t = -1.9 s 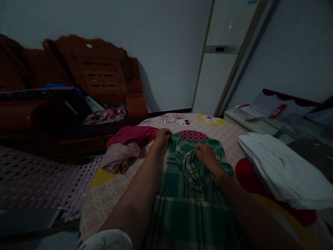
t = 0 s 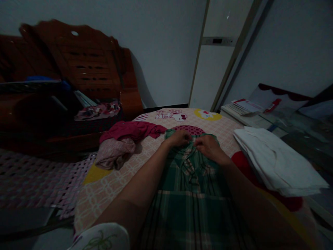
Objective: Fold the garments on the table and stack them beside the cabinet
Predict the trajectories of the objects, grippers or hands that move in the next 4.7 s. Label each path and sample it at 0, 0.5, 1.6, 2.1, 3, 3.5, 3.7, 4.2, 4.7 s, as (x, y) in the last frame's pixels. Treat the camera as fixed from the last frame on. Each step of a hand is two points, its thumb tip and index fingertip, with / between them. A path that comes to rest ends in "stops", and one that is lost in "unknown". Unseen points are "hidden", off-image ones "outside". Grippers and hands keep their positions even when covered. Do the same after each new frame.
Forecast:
left hand: (186, 142)/(191, 142) (188, 143)/(191, 144) (185, 135)/(185, 136) (206, 150)/(208, 151) (204, 161)/(202, 157) (203, 154)/(204, 153) (207, 154)/(208, 155) (207, 156)/(204, 153) (193, 147)/(197, 145)
right hand: (199, 148)/(193, 148) (195, 174)/(193, 176) unknown

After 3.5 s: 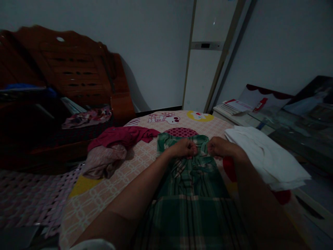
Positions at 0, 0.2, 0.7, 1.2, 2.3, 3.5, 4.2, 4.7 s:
left hand: (196, 155)/(197, 155) (199, 156)/(200, 157) (199, 158)/(196, 155) (186, 150)/(190, 147) (179, 146)/(181, 144) (190, 149)/(193, 148) (184, 142)/(179, 143) (180, 148)/(181, 149)
right hand: (214, 155)/(211, 156) (213, 159)/(212, 158) (208, 143)/(205, 143) (202, 134)/(201, 133) (206, 137)/(203, 137) (205, 135)/(202, 132) (204, 137)/(203, 137) (206, 137)/(204, 133)

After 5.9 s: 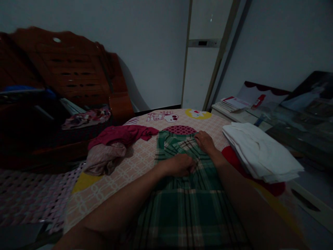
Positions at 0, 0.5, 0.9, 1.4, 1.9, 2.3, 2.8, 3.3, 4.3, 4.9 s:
green plaid shirt: (186, 187) (185, 186) (187, 191) (187, 197) (187, 197) (187, 197) (188, 200) stops
left hand: (187, 174)/(191, 176) (162, 139)/(163, 133) (171, 144)/(170, 146) (173, 199)/(173, 189) (172, 199)/(173, 191) (170, 200)/(173, 195) (173, 204)/(174, 210) (171, 203)/(180, 204) (170, 205)/(179, 209) (173, 207)/(179, 207)
right hand: (196, 139)/(194, 139) (196, 139)/(195, 139) (201, 139)/(198, 139) (207, 199)/(205, 188) (209, 199)/(207, 194) (217, 199)/(209, 193) (216, 206)/(209, 206) (211, 204)/(208, 194) (211, 201)/(203, 196) (214, 210)/(206, 204)

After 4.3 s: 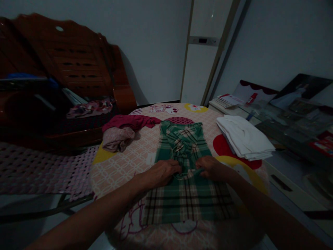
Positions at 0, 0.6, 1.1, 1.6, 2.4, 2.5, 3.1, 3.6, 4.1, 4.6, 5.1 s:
green plaid shirt: (186, 171) (186, 172) (186, 157) (185, 151) stops
left hand: (172, 174)/(179, 177) (174, 175)/(179, 175) (178, 137)/(177, 137) (176, 124)/(175, 125) (175, 140)/(177, 132) (169, 139)/(170, 131) (161, 130)/(161, 124) (162, 129)/(164, 123) (157, 130)/(157, 131) (157, 131)/(158, 132) (162, 128)/(163, 128)
right hand: (204, 174)/(198, 170) (205, 179)/(200, 175) (199, 139)/(198, 138) (193, 126)/(193, 125) (195, 140)/(196, 133) (201, 138)/(202, 132) (204, 130)/(203, 126) (204, 131)/(200, 128) (184, 141)/(183, 144) (160, 167)/(156, 169) (155, 167)/(152, 169)

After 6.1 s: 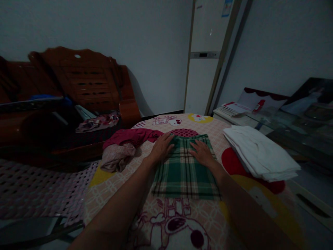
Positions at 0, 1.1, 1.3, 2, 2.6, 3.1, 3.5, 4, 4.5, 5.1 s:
green plaid shirt: (186, 167) (189, 165) (189, 163) (191, 174) (191, 176) (187, 176) (191, 176) stops
left hand: (172, 146)/(174, 138) (168, 137)/(168, 136) (169, 134)/(169, 133) (165, 167)/(167, 166) (182, 154)/(184, 152) (185, 165)/(188, 153) (192, 177)/(200, 164) (194, 181)/(201, 167) (193, 181)/(202, 168) (191, 180)/(201, 168)
right hand: (190, 151)/(191, 144) (208, 138)/(205, 137) (211, 138)/(208, 134) (225, 169)/(217, 167) (203, 156)/(203, 161) (200, 156)/(199, 160) (214, 152)/(218, 160) (215, 156)/(218, 160) (208, 157)/(207, 155) (209, 158)/(209, 157)

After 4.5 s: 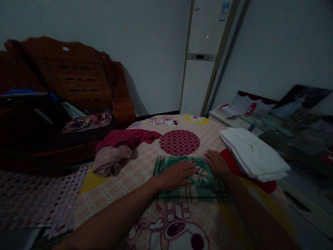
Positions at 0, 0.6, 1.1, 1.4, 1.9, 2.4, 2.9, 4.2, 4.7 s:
green plaid shirt: (189, 178) (189, 178) (188, 178) (189, 180) (190, 179) (202, 152) (258, 138) (256, 150) (256, 150)
left hand: (192, 183)/(200, 170) (190, 182)/(199, 170) (163, 156)/(164, 153) (159, 162)/(158, 160) (164, 165)/(160, 165) (178, 133)/(175, 133) (228, 113)/(230, 104) (147, 140)/(151, 135) (127, 137)/(128, 138)
right hand: (205, 158)/(203, 157) (206, 160)/(206, 158) (208, 159)/(212, 160) (208, 166)/(209, 167) (209, 167)/(208, 165) (226, 149)/(225, 146) (281, 147)/(285, 149) (187, 152)/(184, 153) (187, 152)/(185, 155)

